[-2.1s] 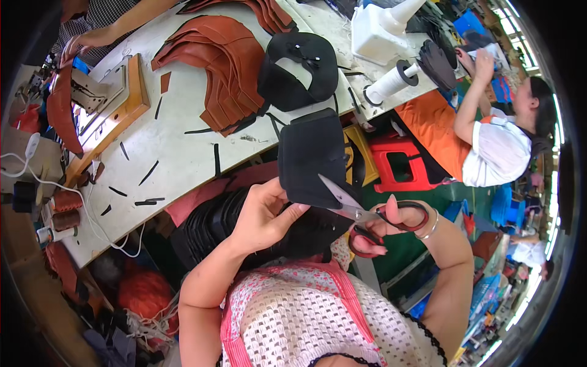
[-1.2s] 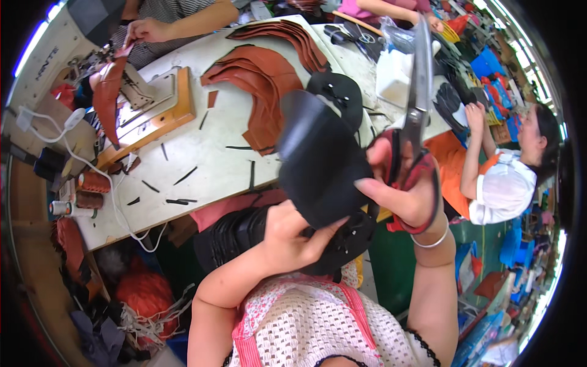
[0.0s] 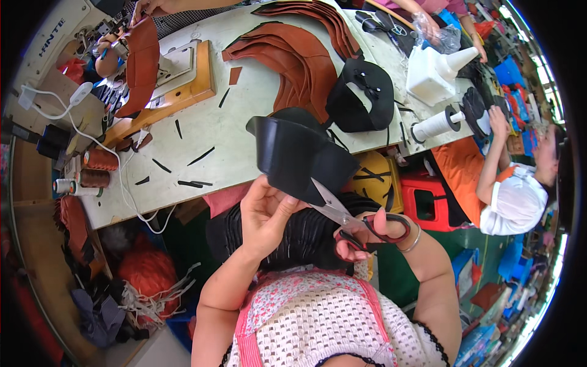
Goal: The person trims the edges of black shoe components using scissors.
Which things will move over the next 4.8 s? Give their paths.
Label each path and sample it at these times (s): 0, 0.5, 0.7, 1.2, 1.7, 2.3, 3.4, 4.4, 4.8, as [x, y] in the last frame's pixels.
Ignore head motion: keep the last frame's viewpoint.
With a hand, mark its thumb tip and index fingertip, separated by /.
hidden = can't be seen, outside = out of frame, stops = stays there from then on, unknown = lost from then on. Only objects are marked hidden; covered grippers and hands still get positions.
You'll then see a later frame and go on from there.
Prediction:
red and black handled scissors: [356, 224] [343, 220] [344, 221] [526, 152] [387, 99] [419, 227] [400, 224] [366, 247] [371, 237]
black shoe upper: [301, 154] [301, 155] [300, 155] [445, 120] [360, 81] [369, 89] stops
black shoe upper: hidden hidden hidden [357, 230] [357, 230] [363, 230] [363, 236] [291, 164] [314, 176]
left hand: [292, 196]/[290, 178] [300, 202]/[300, 181] [299, 201]/[299, 179] [337, 193]/[341, 174] [332, 243]/[328, 215] [342, 252]/[335, 223] [355, 241]/[357, 216] [293, 215]/[294, 190] [307, 226]/[316, 206]
right hand: [385, 212]/[342, 255] [368, 225]/[344, 247] [365, 238]/[357, 249] [463, 169]/[491, 157] [383, 116]/[390, 111] [379, 229]/[392, 230] [400, 240]/[423, 214] [405, 261]/[361, 269] [411, 229]/[362, 266]

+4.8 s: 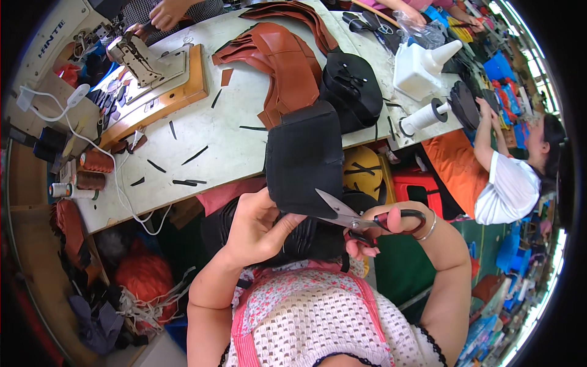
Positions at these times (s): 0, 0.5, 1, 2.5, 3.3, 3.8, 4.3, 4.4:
red and black handled scissors: [363, 223] [360, 225] [356, 120] [352, 225] [436, 152] [358, 96] [338, 210] [351, 212]
black shoe upper: [305, 161] [317, 162] [287, 149] [297, 156] [346, 170] [355, 82] [358, 87] [358, 87]
black shoe upper: hidden hidden [349, 228] [349, 228] [349, 228] [349, 228] [353, 214] [349, 214]
left hand: [300, 213]/[307, 193] [309, 216]/[316, 201] [280, 195]/[283, 173] [294, 200]/[302, 180] [349, 224]/[360, 207] [319, 229]/[314, 215] [306, 233]/[307, 208] [305, 233]/[305, 206]
right hand: [402, 210]/[356, 254] [392, 226]/[378, 255] [328, 168]/[342, 151] [381, 223]/[350, 256] [393, 206]/[406, 168] [352, 98]/[359, 91] [314, 227]/[327, 217] [323, 222]/[336, 215]

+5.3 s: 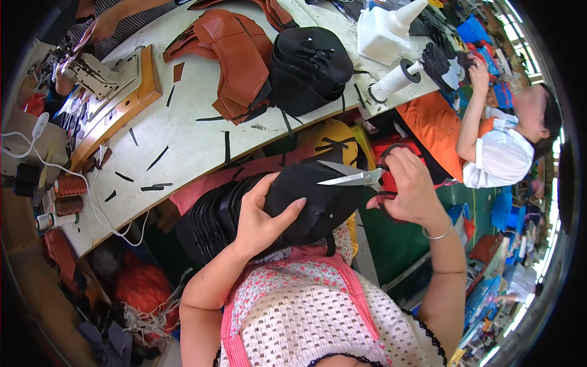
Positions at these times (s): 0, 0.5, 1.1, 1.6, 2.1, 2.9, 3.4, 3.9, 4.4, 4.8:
red and black handled scissors: [371, 178] [366, 181] [362, 158] [367, 214] [376, 207] [369, 205] [419, 91] [331, 162] [325, 210] [316, 211]
black shoe upper: [312, 200] [315, 198] [319, 182] [311, 140] [311, 142] [329, 152] [296, 143] [230, 146] [232, 145] [240, 145]
left hand: [304, 202]/[294, 176] [305, 204]/[297, 177] [319, 198]/[307, 155] [303, 185]/[307, 156] [296, 186]/[304, 158] [309, 196]/[321, 184] [310, 212]/[322, 192] [234, 188]/[231, 173] [230, 189]/[225, 176] [243, 193]/[239, 172]
right hand: [372, 205]/[390, 165] [369, 206]/[385, 175] [344, 195]/[355, 185] [392, 222]/[365, 243] [410, 190]/[367, 242] [400, 190]/[377, 236] [363, 161]/[370, 137] [338, 209]/[339, 207] [371, 190]/[328, 244] [357, 211]/[331, 241]

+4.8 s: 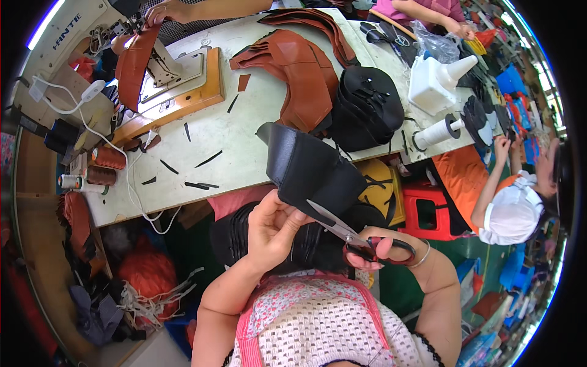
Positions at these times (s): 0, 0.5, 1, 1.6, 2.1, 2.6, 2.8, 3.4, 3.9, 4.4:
red and black handled scissors: [358, 240] [350, 239] [397, 146] [405, 70] [346, 205] [416, 235] [395, 229] [394, 232] [402, 217] [396, 161]
black shoe upper: [312, 171] [321, 176] [317, 176] [421, 54] [373, 94] stops
black shoe upper: hidden hidden [355, 232] [355, 232] [355, 232] [357, 240] [348, 238] [345, 239] [346, 236] [282, 184]
left hand: [300, 213]/[303, 193] [313, 217]/[320, 197] [315, 219]/[321, 194] [329, 235]/[328, 218] [310, 240]/[310, 218] [350, 255]/[345, 227] [345, 245]/[343, 218] [342, 248]/[342, 219] [345, 249]/[345, 221] [285, 223]/[282, 192]
right hand: [395, 246]/[361, 269] [388, 241]/[361, 270] [365, 175]/[375, 163] [404, 86]/[410, 68] [326, 234]/[344, 213] [371, 247]/[387, 245] [393, 247]/[408, 224] [398, 253]/[411, 225] [388, 245]/[405, 226] [356, 193]/[359, 192]

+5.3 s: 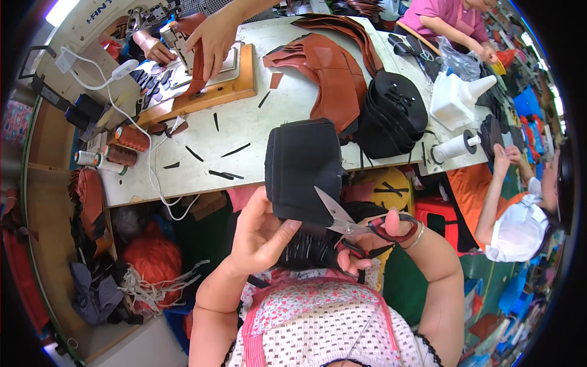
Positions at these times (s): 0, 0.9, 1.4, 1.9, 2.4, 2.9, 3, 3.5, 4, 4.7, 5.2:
red and black handled scissors: [358, 229] [389, 126] [335, 134] [344, 242] [337, 225] [329, 232] [326, 232] [327, 229] [534, 145] [372, 110] [475, 244]
black shoe upper: [304, 171] [301, 136] [282, 154] [268, 157] [271, 163] [283, 164] [283, 164] [285, 166] [445, 134] [409, 112] hidden
nested stack of black shoe uppers: [392, 117] [392, 117] [392, 117] [392, 117] [392, 117] [392, 117] [392, 117] [392, 117] [392, 117] [394, 123] [455, 240]
left hand: [297, 221]/[291, 187] [310, 203]/[315, 184] [285, 196]/[287, 184] [263, 192]/[259, 181] [264, 202]/[263, 183] [278, 214]/[278, 192] [279, 214]/[280, 192] [286, 215]/[287, 197] [352, 224]/[359, 218] [357, 165]/[349, 143] [358, 182]/[362, 172]
right hand: [401, 209]/[338, 267] [339, 168]/[350, 148] [328, 162]/[329, 149] [381, 249]/[344, 267] [377, 215]/[334, 261] [361, 227]/[335, 263] [358, 229]/[331, 262] [355, 247]/[349, 262] [481, 143]/[497, 127] [369, 139]/[386, 120] [459, 242]/[466, 236]

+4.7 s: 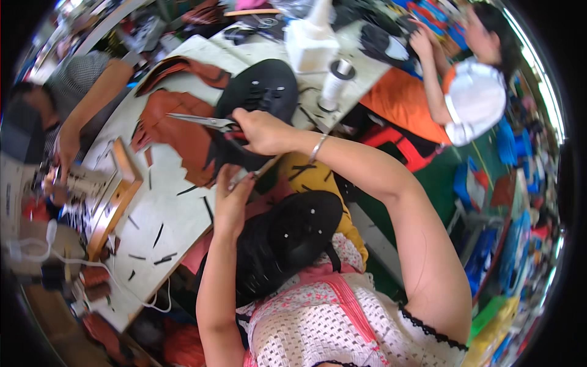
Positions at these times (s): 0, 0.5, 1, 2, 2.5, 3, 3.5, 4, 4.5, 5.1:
red and black handled scissors: [223, 125] [422, 154] [351, 163] [371, 171] [339, 161] [350, 163] [343, 163] [349, 167] [342, 200] [345, 192]
black shoe upper: [303, 225] [303, 225] [303, 225] [303, 225] [303, 225] [303, 225] [303, 225] [303, 225] [303, 225] [315, 221]
nested stack of black shoe uppers: [252, 117] [396, 169] [349, 184] [367, 187] [345, 179] [345, 176] [341, 175] [336, 172] hidden hidden
left hand: [246, 181]/[231, 164] [252, 197]/[251, 185] [228, 198]/[226, 190] [224, 196]/[224, 191] [226, 193]/[227, 191] [235, 187]/[235, 183] [236, 192]/[236, 187] [233, 202]/[233, 195] [267, 267]/[254, 255] [284, 266]/[271, 246]
right hand: [239, 151]/[242, 122] [402, 167]/[408, 153] [339, 165]/[347, 171] [361, 174]/[369, 180] [330, 161]/[339, 169] [338, 165]/[346, 169] [331, 165]/[340, 171] [339, 174]/[346, 177] [316, 237]/[319, 221] [316, 222]/[330, 209]

